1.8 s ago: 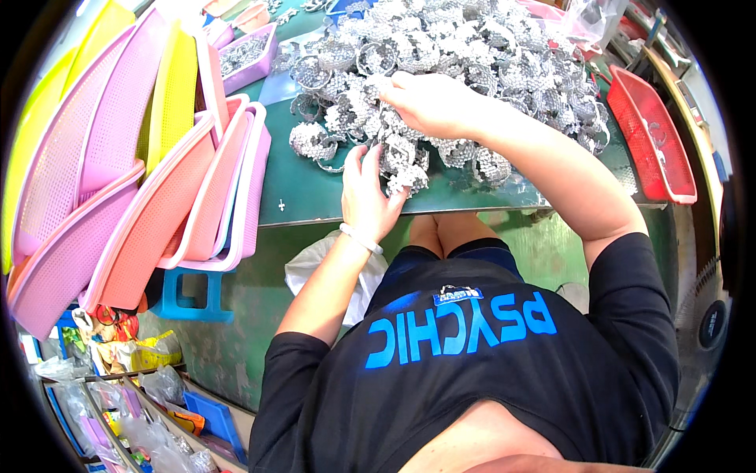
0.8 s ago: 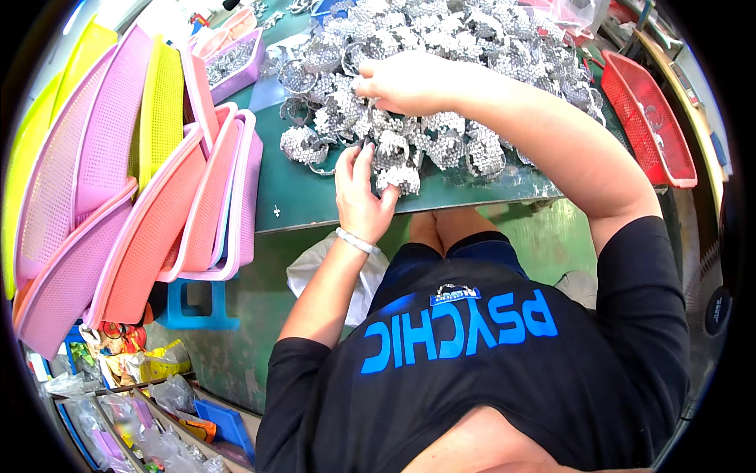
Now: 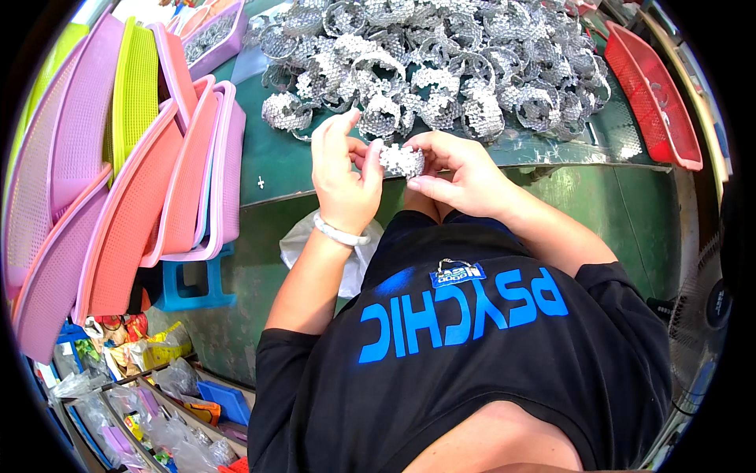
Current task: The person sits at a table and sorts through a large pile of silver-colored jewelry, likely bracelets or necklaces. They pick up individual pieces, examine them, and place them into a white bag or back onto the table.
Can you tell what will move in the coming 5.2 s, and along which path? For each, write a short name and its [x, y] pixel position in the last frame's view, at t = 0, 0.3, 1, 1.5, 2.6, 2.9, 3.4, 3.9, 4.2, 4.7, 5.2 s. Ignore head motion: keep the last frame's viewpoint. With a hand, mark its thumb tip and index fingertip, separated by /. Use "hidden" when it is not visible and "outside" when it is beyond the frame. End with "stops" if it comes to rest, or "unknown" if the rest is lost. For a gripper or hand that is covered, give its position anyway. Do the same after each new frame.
silver honeycomb cuff bracelet: [400, 160] [412, 148] [419, 144] [419, 150] [405, 139] [411, 142] [425, 142] [426, 134] [426, 131] [426, 132] [427, 139]
left hand: [370, 148]/[357, 113] [414, 176]/[380, 128] [436, 182]/[388, 120] [427, 192]/[381, 131] [353, 144]/[414, 153] [358, 143]/[419, 158] [367, 141]/[418, 174] [392, 148]/[406, 148] [404, 150]/[398, 133] [415, 160]/[411, 131] [414, 162]/[405, 121]
right hand: [416, 188]/[405, 149] [433, 177]/[424, 141] [444, 180]/[440, 115] [440, 184]/[448, 104] [456, 156]/[439, 112] [451, 165]/[435, 109] [435, 172]/[438, 91] [436, 161]/[443, 88] [435, 163]/[440, 90] [436, 162]/[440, 93] [446, 161]/[437, 92]

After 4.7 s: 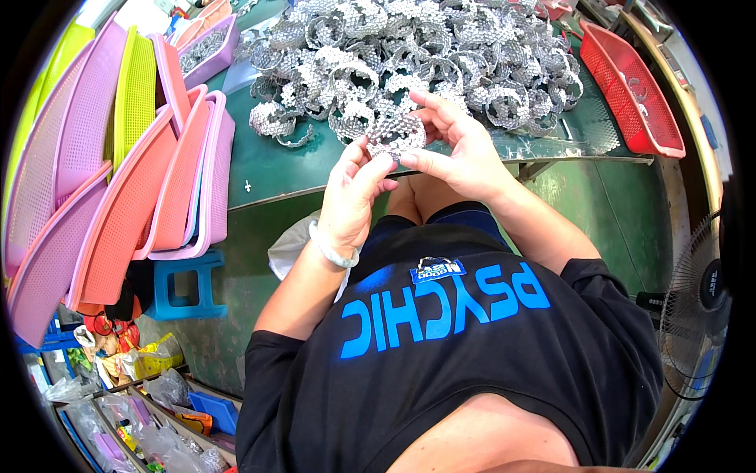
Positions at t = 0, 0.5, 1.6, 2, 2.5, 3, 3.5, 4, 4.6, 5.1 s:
silver honeycomb cuff bracelet: [397, 132] [397, 138] [402, 145] [397, 149] [388, 143] [391, 146] [388, 149] [307, 249] hidden hidden
left hand: [386, 157]/[384, 133] [384, 159]/[377, 124] [399, 179]/[384, 133] [391, 176]/[382, 135] [400, 169]/[369, 117] [411, 179]/[355, 105] [395, 181]/[353, 111] [317, 258]/[292, 242] [353, 234]/[347, 226] [344, 74]/[341, 58]
right hand: [407, 160]/[410, 97] [413, 156]/[406, 95] [412, 165]/[406, 86] [409, 180]/[402, 94] [411, 183]/[413, 107] [413, 167]/[429, 82] [414, 171]/[424, 89] [451, 125]/[445, 93] [437, 133]/[426, 106] [435, 129]/[428, 108]

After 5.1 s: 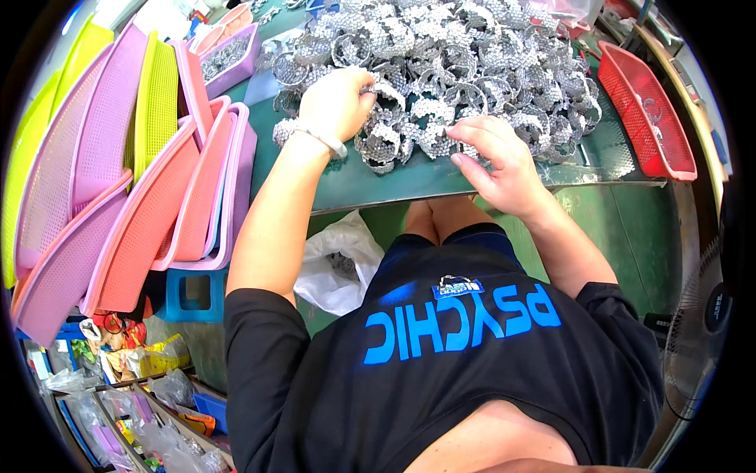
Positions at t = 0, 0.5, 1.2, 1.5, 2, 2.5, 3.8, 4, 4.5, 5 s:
silver honeycomb cuff bracelet: [379, 143] [379, 143] [381, 142] [379, 141] [393, 145] [409, 150] [414, 153] [415, 152] [412, 156] [410, 159]
left hand: [370, 94]/[368, 77] [355, 91]/[359, 73] [370, 152]/[365, 144] [362, 130]/[361, 139] [389, 172]/[368, 146] [402, 180]/[380, 151] [403, 187]/[364, 138] [404, 186]/[382, 143] [375, 153]/[398, 156] [372, 150]/[399, 160]
right hand: [460, 157]/[455, 136] [450, 160]/[445, 138] [396, 142]/[385, 111] [394, 131]/[390, 111] [417, 144]/[408, 107] [438, 158]/[432, 109] [444, 174]/[438, 112] [446, 167]/[436, 117] [448, 147]/[432, 145] [447, 150]/[429, 144]

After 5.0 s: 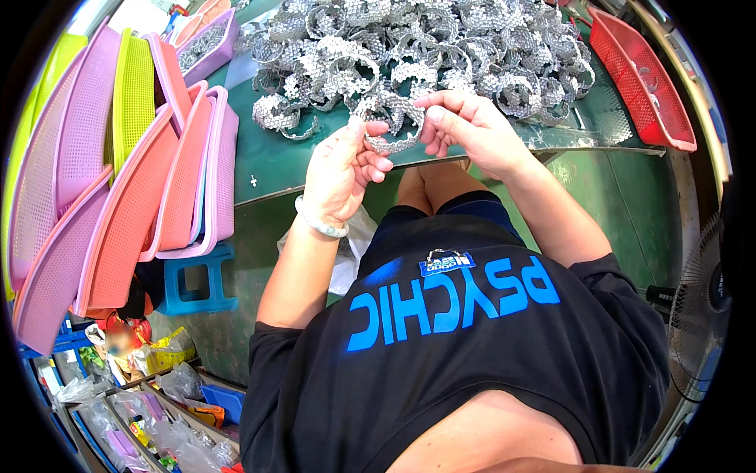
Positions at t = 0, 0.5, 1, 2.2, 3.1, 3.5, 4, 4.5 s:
silver honeycomb cuff bracelet: [391, 124] [391, 122] [391, 116] [395, 113] [394, 108] [408, 109] stops
left hand: [351, 118]/[380, 128] [348, 115]/[379, 124] [349, 107]/[379, 115] [367, 125]/[389, 125] [400, 143]/[398, 131] [412, 150]/[406, 129] [418, 145]/[368, 87] [423, 151]/[347, 70]
right hand: [430, 113]/[411, 108] [415, 134]/[409, 117] [414, 124]/[411, 119] [428, 119]/[412, 91] [432, 110]/[413, 70] [421, 128]/[405, 73] [428, 152]/[413, 64] [439, 148]/[428, 55]

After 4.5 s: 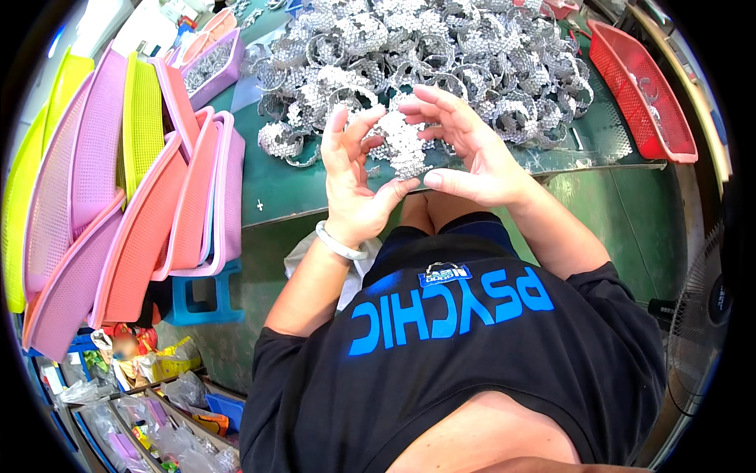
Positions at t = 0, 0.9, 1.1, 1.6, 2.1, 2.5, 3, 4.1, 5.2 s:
silver honeycomb cuff bracelet: [402, 145] [432, 142] [447, 136] [653, 71] hidden hidden hidden hidden hidden
wide silver honeycomb cuff bracelet: hidden hidden hidden hidden [344, 99] [338, 90] [347, 85] [367, 120] [375, 126]
left hand: [416, 184]/[342, 107] [428, 195]/[388, 123] [394, 197]/[354, 137] [371, 185]/[360, 152] [374, 185]/[373, 162] [363, 187]/[361, 167] [356, 170]/[336, 139] [337, 135]/[356, 116] [330, 132]/[368, 126]
right hand: [430, 183]/[420, 89] [445, 178]/[442, 94] [452, 176]/[455, 88] [645, 69]/[660, 56] [521, 41]/[517, 12] [363, 98]/[351, 69] [375, 73]/[366, 61] [411, 136]/[389, 81] [405, 135]/[391, 85]

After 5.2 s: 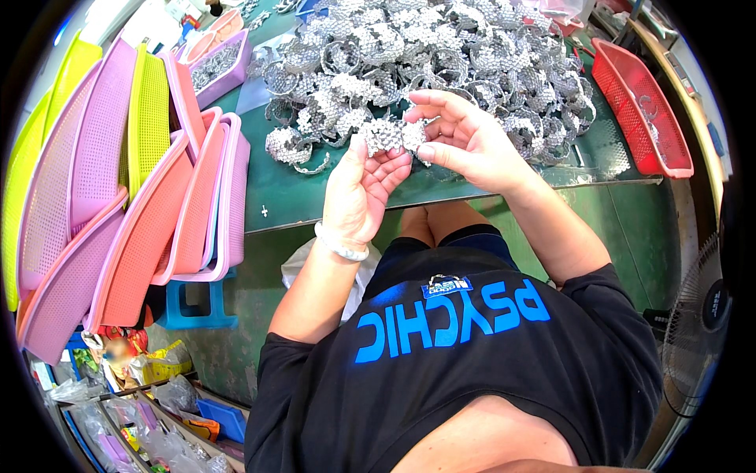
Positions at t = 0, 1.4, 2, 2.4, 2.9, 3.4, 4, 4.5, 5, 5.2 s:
wide silver honeycomb cuff bracelet: [393, 137] [398, 135] [403, 144] [413, 160] [412, 166] [415, 161] [416, 159] [420, 163] [424, 153] [421, 155]
left hand: [346, 140]/[383, 136] [338, 137]/[385, 155] [396, 171]/[395, 151] [407, 189]/[395, 142] [400, 176]/[397, 140] [422, 194]/[378, 122] [426, 198]/[374, 120] [427, 203]/[389, 128] [426, 199]/[380, 128] [414, 181]/[390, 131]
right hand: [423, 148]/[411, 97] [429, 115]/[415, 107] [429, 131]/[416, 96] [427, 165]/[414, 92] [424, 189]/[410, 109] [433, 188]/[425, 106] [445, 167]/[433, 113] [442, 175]/[428, 118] [442, 183]/[434, 116] [440, 189]/[435, 120]

